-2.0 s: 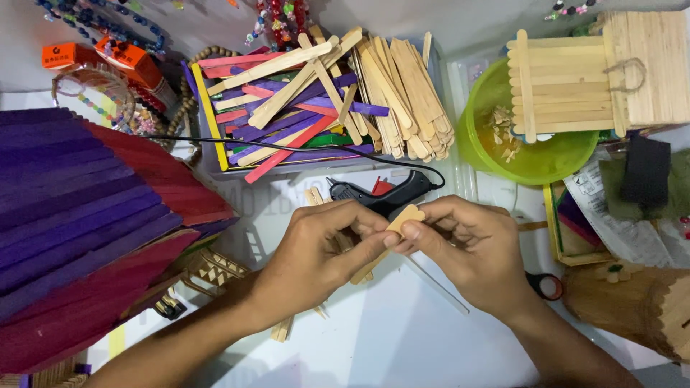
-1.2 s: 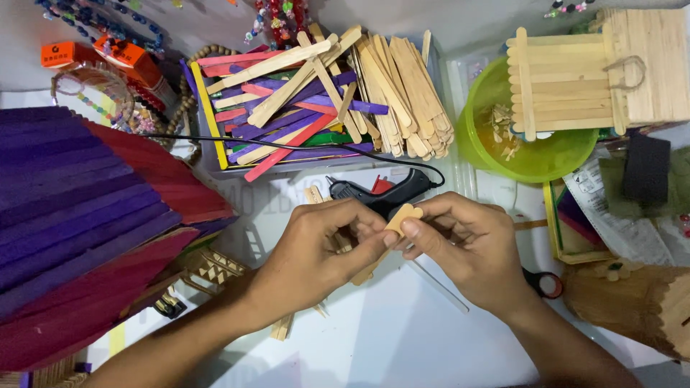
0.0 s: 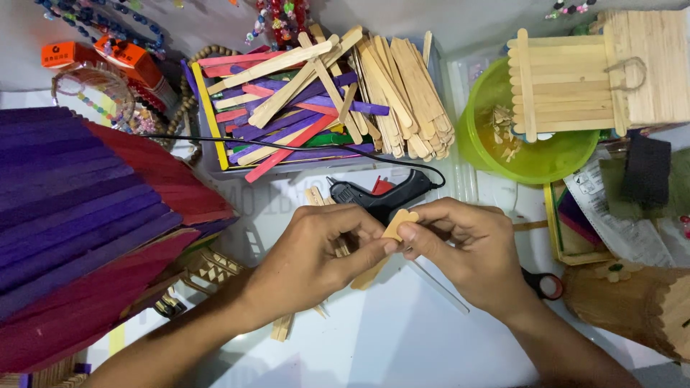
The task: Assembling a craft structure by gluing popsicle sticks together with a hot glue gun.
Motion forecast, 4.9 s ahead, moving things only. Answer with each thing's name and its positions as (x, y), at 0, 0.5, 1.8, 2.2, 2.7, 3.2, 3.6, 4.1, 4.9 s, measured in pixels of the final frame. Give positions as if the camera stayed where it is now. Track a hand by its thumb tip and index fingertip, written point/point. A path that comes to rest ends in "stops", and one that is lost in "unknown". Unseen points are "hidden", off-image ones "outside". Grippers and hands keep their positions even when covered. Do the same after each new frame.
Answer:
pair of plain wooden popsicle sticks: (385, 249) (362, 223) (392, 251) (386, 229) (396, 214) (405, 212) (400, 210) (401, 209) (401, 220)
black hot glue gun: (379, 197) (384, 202) (507, 205) (491, 195) (493, 194) (508, 193) (507, 192) (508, 195) (497, 197)
left hand: (395, 244)/(385, 249) (364, 216)/(356, 223) (398, 251)/(396, 252) (398, 231)/(389, 231) (408, 220)/(398, 225) (401, 224)/(404, 231) (399, 219)/(401, 195) (398, 217)/(401, 204) (405, 233)/(413, 241)
right hand: (404, 232)/(404, 221) (407, 214)/(379, 196) (435, 223)/(447, 210) (419, 198)/(424, 206) (429, 195)/(430, 204) (442, 189)/(439, 213) (443, 187)/(436, 215) (443, 188)/(434, 224) (431, 194)/(429, 221)

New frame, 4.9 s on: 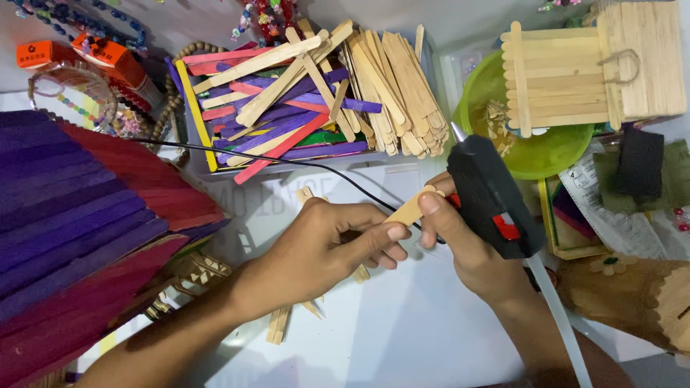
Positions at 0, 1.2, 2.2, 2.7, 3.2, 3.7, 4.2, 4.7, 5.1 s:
pair of plain wooden popsicle sticks: (396, 221) (397, 217) (395, 212) (366, 191) (364, 196) stops
black hot glue gun: (493, 197) (497, 200) (491, 201) (494, 231) (455, 250) (448, 243) stops
left hand: (401, 235)/(409, 241) (399, 227)/(398, 226) (393, 219)/(395, 222) (368, 200)/(367, 201) (362, 205)/(359, 208) (362, 205)/(361, 204) (361, 205)/(355, 209) (363, 204)/(360, 209) (364, 205)/(361, 209)
right hand: (426, 195)/(425, 222) (427, 198)/(427, 228) (424, 197)/(420, 230) (436, 217)/(442, 208) (411, 223)/(419, 219) (402, 249)/(415, 218) (398, 251)/(415, 219) (395, 252)/(422, 228) (401, 252)/(423, 228)

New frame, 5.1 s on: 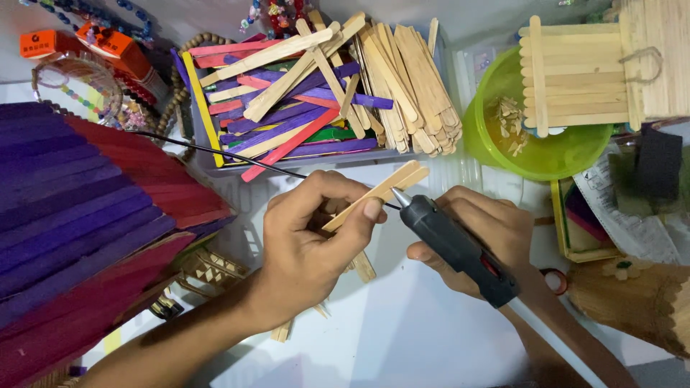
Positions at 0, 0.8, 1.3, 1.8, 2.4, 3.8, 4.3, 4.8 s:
pair of plain wooden popsicle sticks: (375, 197) (377, 197) (375, 195) (372, 187) stops
black hot glue gun: (458, 249) (478, 242) (474, 246) (485, 243) (457, 229) (474, 226) (475, 215) (476, 218)
left hand: (376, 205)/(372, 210) (378, 205)/(373, 210) (376, 203)/(372, 209) (371, 193)/(367, 198) (369, 190)/(363, 195) stops
right hand: (412, 254)/(435, 229) (425, 240)/(446, 234) (421, 241)/(444, 240) (431, 227)/(429, 222) (419, 227)/(418, 210) (425, 221)/(429, 226) (427, 218)/(428, 218) (422, 219)/(447, 232)

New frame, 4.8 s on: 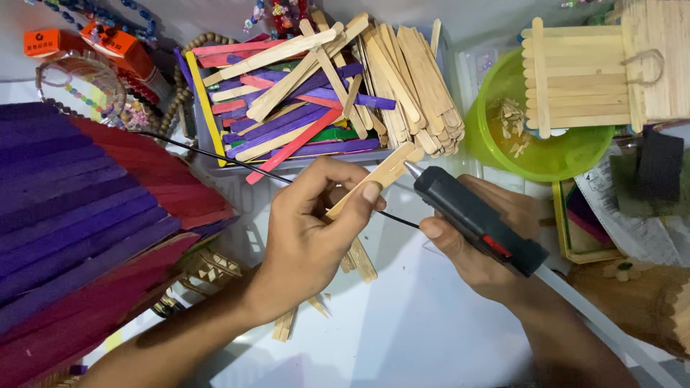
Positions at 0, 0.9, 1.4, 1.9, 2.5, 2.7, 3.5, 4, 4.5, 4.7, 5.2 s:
pair of plain wooden popsicle sticks: (374, 182) (375, 183) (378, 188) (377, 188) (374, 182) (371, 174) (362, 171) (366, 174) (370, 180) stops
black hot glue gun: (479, 219) (474, 232) (456, 238) (464, 241) (469, 224) (494, 216) (522, 182) (537, 197) (532, 205) (531, 199) (530, 168)
left hand: (373, 189)/(370, 193) (374, 191)/(370, 196) (375, 194)/(372, 201) (375, 196)/(371, 202) (373, 187)/(368, 194) (366, 175)/(364, 185) (356, 173)/(354, 186) (360, 177)/(356, 188) (365, 183)/(363, 192) stops
right hand: (424, 219)/(449, 232) (424, 224)/(434, 214) (415, 229)/(428, 215) (413, 235)/(446, 227) (422, 239)/(441, 224) (448, 233)/(458, 209) (617, 196)/(558, 158) outside/(636, 123) (671, 214)/(615, 143) (667, 220)/(627, 145) (660, 216)/(660, 124)

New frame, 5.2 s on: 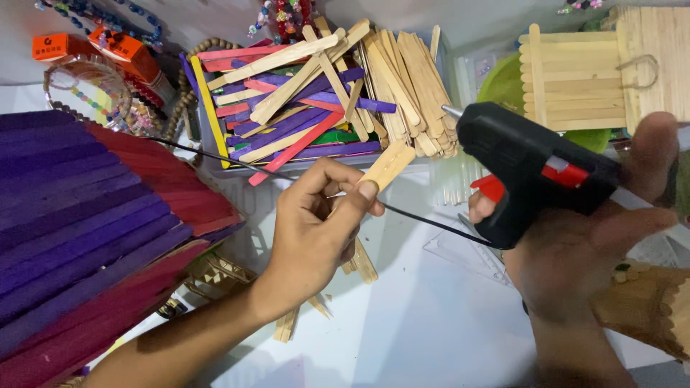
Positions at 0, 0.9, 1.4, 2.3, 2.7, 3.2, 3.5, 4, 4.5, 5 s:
black hot glue gun: (527, 169) (526, 193) (527, 210) (464, 236) (468, 241) (469, 239) (467, 240) (469, 238) (473, 233) (465, 239)
left hand: (368, 184)/(365, 194) (371, 186)/(366, 197) (371, 185)/(367, 196) (363, 185)/(360, 192) (367, 196)/(367, 202) stops
right hand: (653, 216)/(653, 127) (665, 240)/(571, 184) (588, 305)/(529, 151) (426, 231)/(436, 228) (429, 230)/(436, 228) (432, 232)/(437, 230) (429, 230)/(443, 228) (431, 229)/(444, 229) (436, 222)/(434, 220) (438, 219)/(441, 221)

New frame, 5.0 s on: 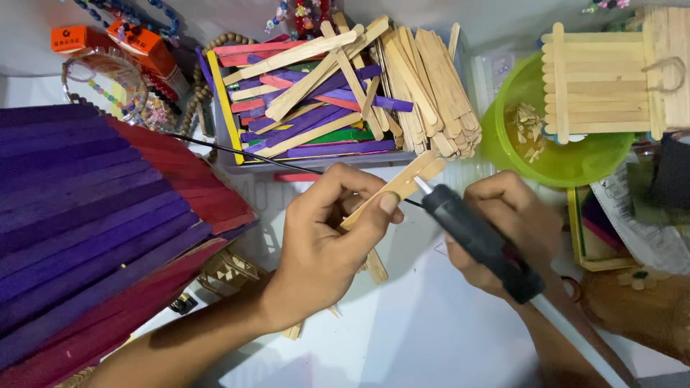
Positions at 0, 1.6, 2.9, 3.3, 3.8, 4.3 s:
pair of plain wooden popsicle sticks: (394, 190) (396, 196) (399, 193) (420, 220) (422, 226) (422, 225)
black hot glue gun: (481, 242) (480, 247) (507, 240) (550, 210) (548, 209) (555, 209)
left hand: (390, 199)/(385, 205) (393, 203)/(390, 209) (396, 203)/(393, 211) (422, 226)/(415, 236) (423, 231)/(420, 237) (424, 234)/(423, 227)
right hand: (453, 221)/(456, 223) (466, 220)/(483, 240) (468, 194)/(472, 213) (485, 218)/(480, 206) (481, 208)/(477, 238) (481, 207)/(463, 228)

